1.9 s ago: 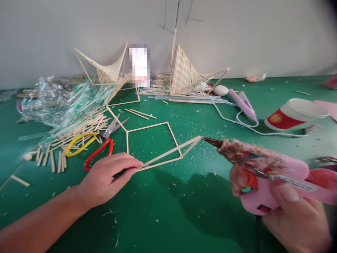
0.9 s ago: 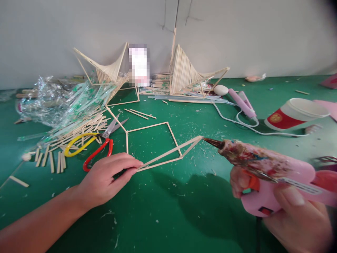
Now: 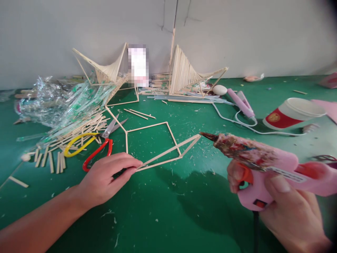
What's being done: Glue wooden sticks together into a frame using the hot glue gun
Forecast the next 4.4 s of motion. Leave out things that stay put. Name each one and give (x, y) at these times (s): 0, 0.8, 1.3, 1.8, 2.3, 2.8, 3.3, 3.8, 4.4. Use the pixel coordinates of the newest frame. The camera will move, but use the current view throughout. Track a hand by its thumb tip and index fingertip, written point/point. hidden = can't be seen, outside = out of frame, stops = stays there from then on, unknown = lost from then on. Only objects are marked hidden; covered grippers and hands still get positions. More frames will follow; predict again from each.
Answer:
pink hot glue gun: (263, 162) (255, 157) (261, 159) (249, 155) (248, 155) (247, 152) (244, 139) (241, 133) (247, 132)
left hand: (134, 168)/(142, 166) (133, 168)/(142, 166) (134, 167)/(142, 165) (134, 168)/(142, 166) (134, 168)/(142, 165) (130, 169)/(140, 157) (117, 158)/(125, 150) (97, 143)/(102, 137) (73, 132)/(82, 123)
right hand: (270, 169)/(241, 158) (252, 165)/(233, 174) (260, 168)/(230, 159) (246, 162)/(228, 166) (243, 161)/(227, 164) (243, 157)/(225, 161) (247, 142)/(225, 152) (242, 134)/(222, 149) (243, 134)/(225, 152)

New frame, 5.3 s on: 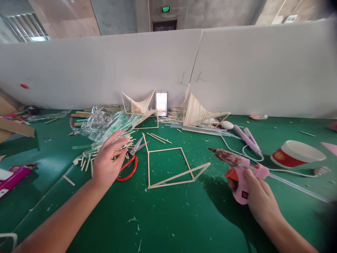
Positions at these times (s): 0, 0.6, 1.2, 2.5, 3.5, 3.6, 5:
square wooden stick frame: (168, 167) (168, 167) (168, 167) (168, 167) (170, 168) (169, 169) (174, 174)
left hand: (126, 151)/(129, 143) (120, 147)/(130, 150) (127, 149)/(130, 141) (175, 215)/(176, 213) (182, 200)/(189, 184) (180, 200)/(189, 185) (179, 204)/(183, 200)
right hand: (241, 167)/(230, 181) (241, 167)/(230, 182) (240, 167)/(229, 179) (242, 169)/(234, 189) stops

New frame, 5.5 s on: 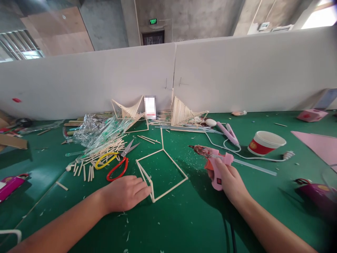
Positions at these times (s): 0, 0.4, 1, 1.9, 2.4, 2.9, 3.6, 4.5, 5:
left hand: (145, 193)/(152, 192) (139, 181)/(145, 181) (140, 189)/(138, 184) (134, 179)/(134, 179) (135, 173)/(135, 174) (143, 156)/(144, 158) (138, 153)/(140, 149) unknown

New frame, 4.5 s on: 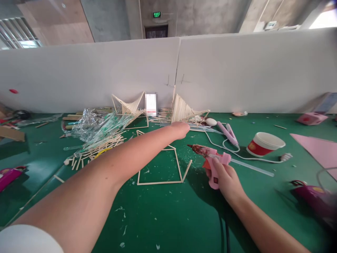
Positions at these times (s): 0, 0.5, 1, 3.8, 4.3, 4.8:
pink hot glue gun: (213, 157) (213, 157) (215, 157) (157, 182) stops
long wooden stick: hidden hidden hidden (125, 143) (129, 143) (132, 143)
right hand: (212, 157)/(207, 174) (211, 156)/(208, 174) (212, 155)/(208, 173) (152, 188)/(147, 177) unknown

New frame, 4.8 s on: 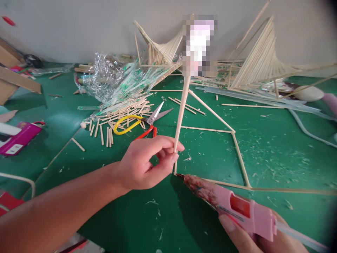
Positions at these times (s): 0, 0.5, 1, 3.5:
pink hot glue gun: (233, 205) (232, 204) (232, 205) (255, 204)
long wooden stick: (181, 117) (190, 119) (182, 120) (189, 131)
left hand: (174, 154)/(182, 152) (180, 162)/(190, 160) (179, 159)/(189, 155) (185, 161)/(197, 160)
right hand: (216, 214)/(198, 185) (217, 218)/(197, 185) (219, 219)/(198, 186) (245, 211)/(226, 211)

